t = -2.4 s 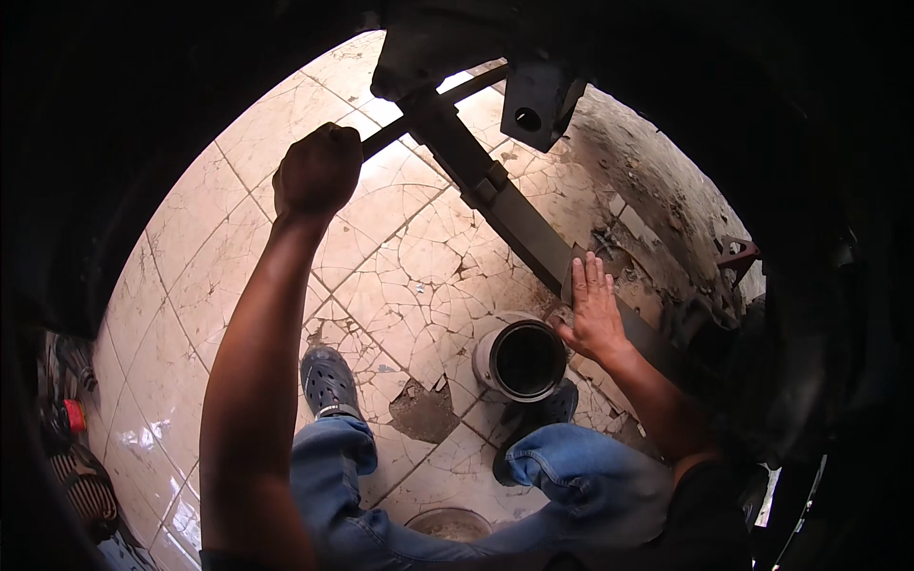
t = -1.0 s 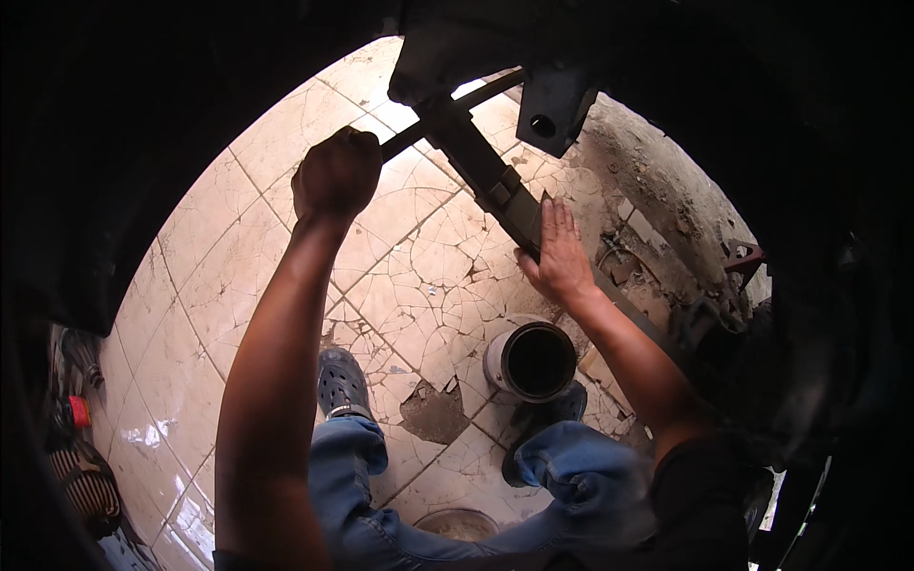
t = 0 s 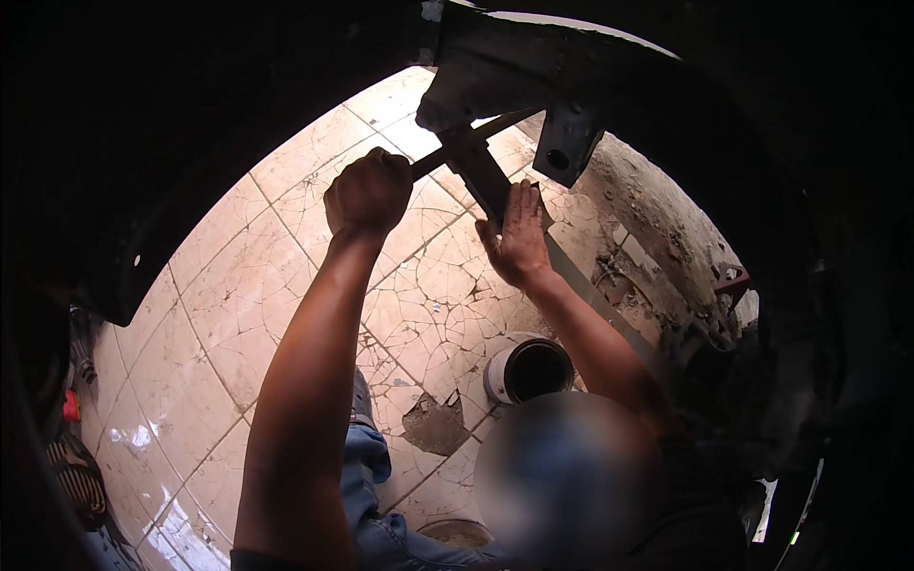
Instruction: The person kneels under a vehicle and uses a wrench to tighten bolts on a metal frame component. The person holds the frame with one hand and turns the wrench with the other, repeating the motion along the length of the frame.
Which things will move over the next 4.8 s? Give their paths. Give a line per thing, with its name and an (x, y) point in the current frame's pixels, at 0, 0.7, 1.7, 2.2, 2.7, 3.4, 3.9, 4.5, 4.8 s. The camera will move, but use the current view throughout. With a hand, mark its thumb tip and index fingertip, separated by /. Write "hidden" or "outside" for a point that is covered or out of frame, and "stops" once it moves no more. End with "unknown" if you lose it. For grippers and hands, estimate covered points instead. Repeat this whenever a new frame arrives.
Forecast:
right hand: (477, 223)/(521, 186) (468, 232)/(502, 187) (477, 243)/(506, 196) (482, 225)/(507, 180) unknown

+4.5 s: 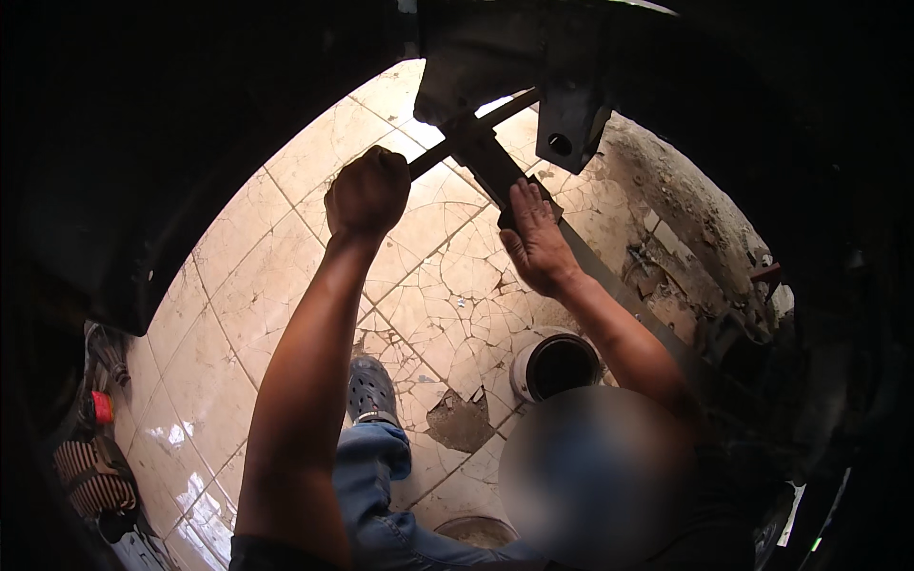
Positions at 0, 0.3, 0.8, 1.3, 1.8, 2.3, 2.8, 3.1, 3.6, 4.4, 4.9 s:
dark sandpaper piece: (530, 206) (531, 205) (531, 192) (523, 218) (537, 193) (524, 216) (522, 228) (519, 223) (521, 224) (524, 225) (534, 191)
right hand: (499, 232)/(522, 184) (507, 232)/(543, 185) (499, 214)/(545, 174) (495, 236)/(537, 188) (500, 219)/(547, 176) (494, 237)/(541, 189) (491, 254)/(534, 198) (489, 244)/(532, 191) (496, 240)/(539, 192) (498, 253)/(529, 197) (503, 200)/(545, 167)

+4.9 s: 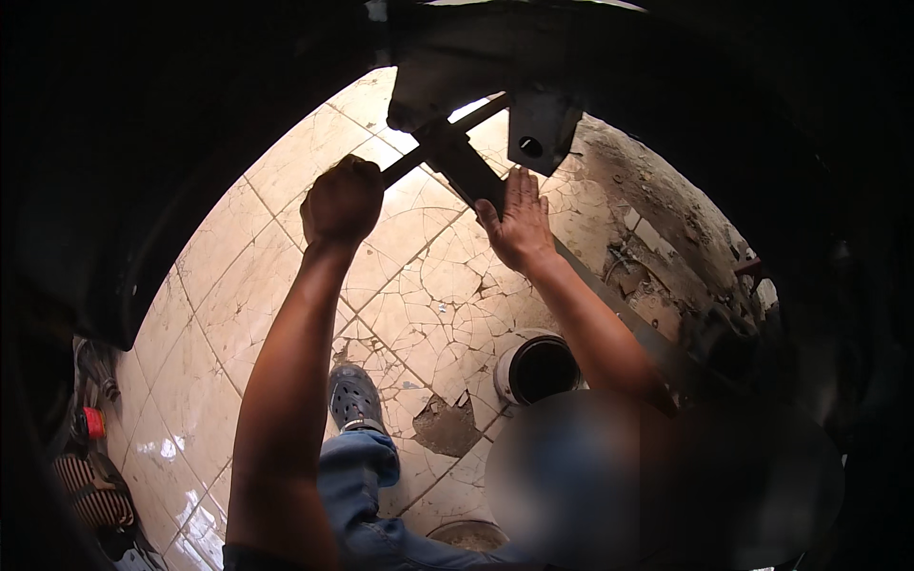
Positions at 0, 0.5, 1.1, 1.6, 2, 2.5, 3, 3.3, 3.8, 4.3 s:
dark sandpaper piece: (507, 196) (507, 199) (505, 215) (544, 264) (530, 254) (690, 352) (702, 327) (644, 352) (612, 336) (624, 318)
left hand: (363, 166)/(360, 177) (360, 165)/(359, 178) (352, 167)/(354, 177) (351, 176)/(350, 184) (354, 165)/(353, 177) (347, 162)/(339, 181) (350, 171)/(328, 165) (360, 206)/(334, 168) (368, 218)/(347, 171) (364, 222)/(350, 173)
right hand: (476, 205)/(518, 170) (471, 206)/(512, 173) (494, 208)/(518, 187) (509, 287)/(538, 235) (519, 278)/(524, 231) (676, 365)/(692, 332) (689, 346)/(705, 312) (616, 376)/(649, 339) (591, 367)/(618, 317) (600, 352)/(627, 301)

